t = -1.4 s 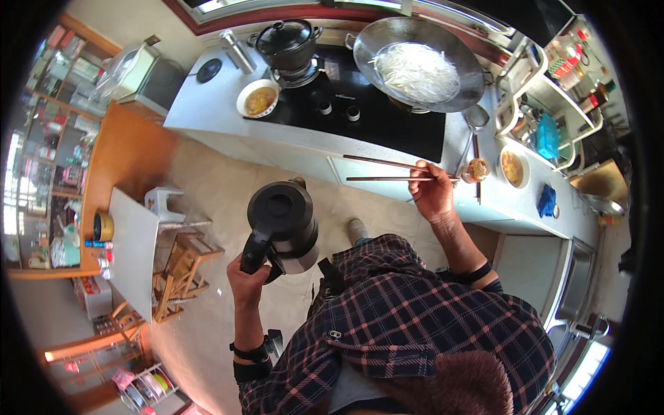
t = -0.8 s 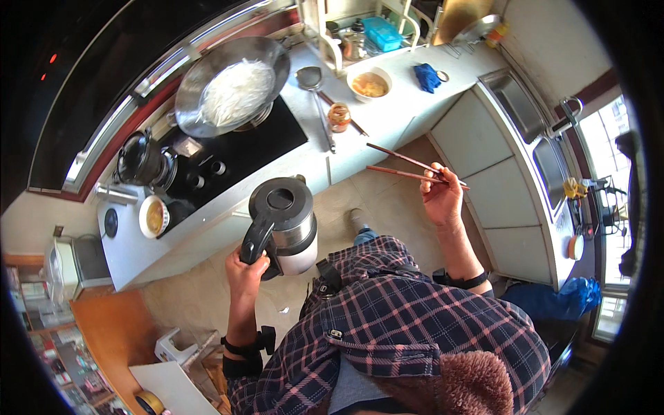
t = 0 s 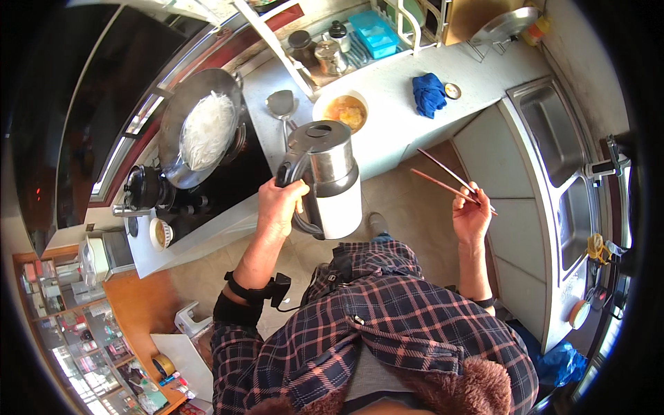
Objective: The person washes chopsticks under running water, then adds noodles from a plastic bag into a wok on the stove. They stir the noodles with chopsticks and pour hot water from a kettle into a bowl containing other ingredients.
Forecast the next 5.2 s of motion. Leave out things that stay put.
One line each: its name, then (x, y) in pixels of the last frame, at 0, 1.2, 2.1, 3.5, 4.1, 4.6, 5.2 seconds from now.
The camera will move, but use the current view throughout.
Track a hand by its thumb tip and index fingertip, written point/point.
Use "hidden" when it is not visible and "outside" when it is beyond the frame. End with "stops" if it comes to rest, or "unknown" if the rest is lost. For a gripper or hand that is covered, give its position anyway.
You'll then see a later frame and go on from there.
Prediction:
steel electric kettle with black handle: (324, 178) (219, 261) (134, 303) (124, 205) stops
pair of dark wooden chopsticks: (452, 182) (378, 183) (192, 224) (176, 258) (216, 163) (233, 120) (243, 102)
left hand: (304, 186)/(301, 188) (234, 287)/(232, 282) (148, 316)/(148, 313) (126, 207)/(127, 207) (130, 211)/(132, 211) (148, 260)/(149, 258) (157, 267)/(159, 264)
right hand: (483, 191)/(472, 185) (418, 182)/(401, 180) (194, 208)/(191, 215) (175, 279)/(173, 268) (210, 155)/(218, 154) (229, 109)/(231, 115) (253, 93)/(247, 97)

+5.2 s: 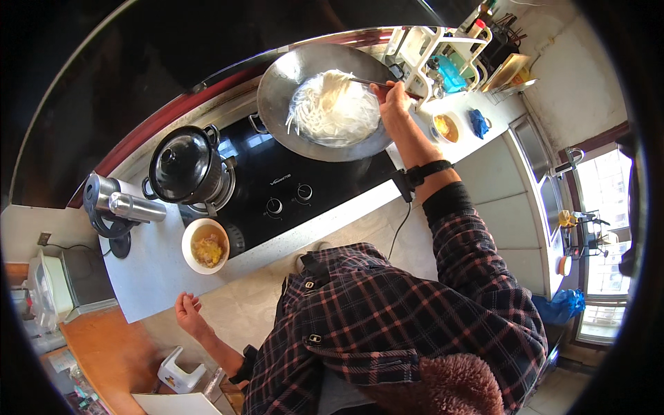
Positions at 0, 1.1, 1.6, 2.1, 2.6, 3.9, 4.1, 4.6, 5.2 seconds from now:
pair of dark wooden chopsticks: (378, 85) (396, 104) (353, 97) (365, 89) (326, 90) (386, 104) (392, 107) hidden hidden
white noodles: (333, 108) (337, 111) (319, 109) (327, 108) (325, 116) (337, 113) (347, 113) (354, 106) (334, 120)
left hand: (184, 296)/(185, 292) (189, 287)/(190, 282) (191, 304)/(192, 298) (193, 307)/(193, 302) (198, 302)/(198, 297) (201, 300)/(200, 294) (200, 299)/(198, 292) (192, 227)/(191, 221) (236, 253)/(235, 248)
right hand: (397, 82)/(388, 83) (400, 93)/(394, 97) (354, 85)/(348, 91) (382, 89)/(376, 86) (337, 76)/(331, 77) (389, 90)/(383, 97) (390, 105)/(387, 97) (336, 61)/(335, 60) (352, 82)/(349, 80)

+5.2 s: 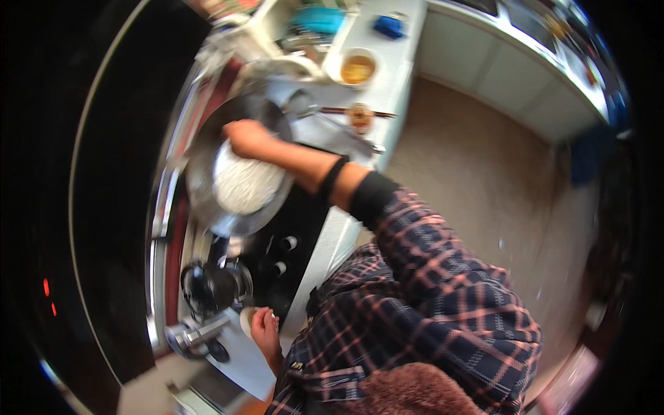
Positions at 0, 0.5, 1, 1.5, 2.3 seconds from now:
pair of dark wooden chopsticks: hidden (228, 130) (256, 124) (260, 105) (239, 131)
white noodles: (248, 178) (243, 171) (251, 163) (242, 169) (238, 177)
left hand: (269, 314)/(269, 311) (280, 326)/(280, 323) (281, 324)/(281, 321) (285, 325)/(284, 322) (294, 310)/(294, 306)
right hand: (230, 142)/(230, 140) (225, 116)/(225, 125) (244, 116)/(249, 122) (242, 96)/(254, 101) (226, 118)/(233, 125)

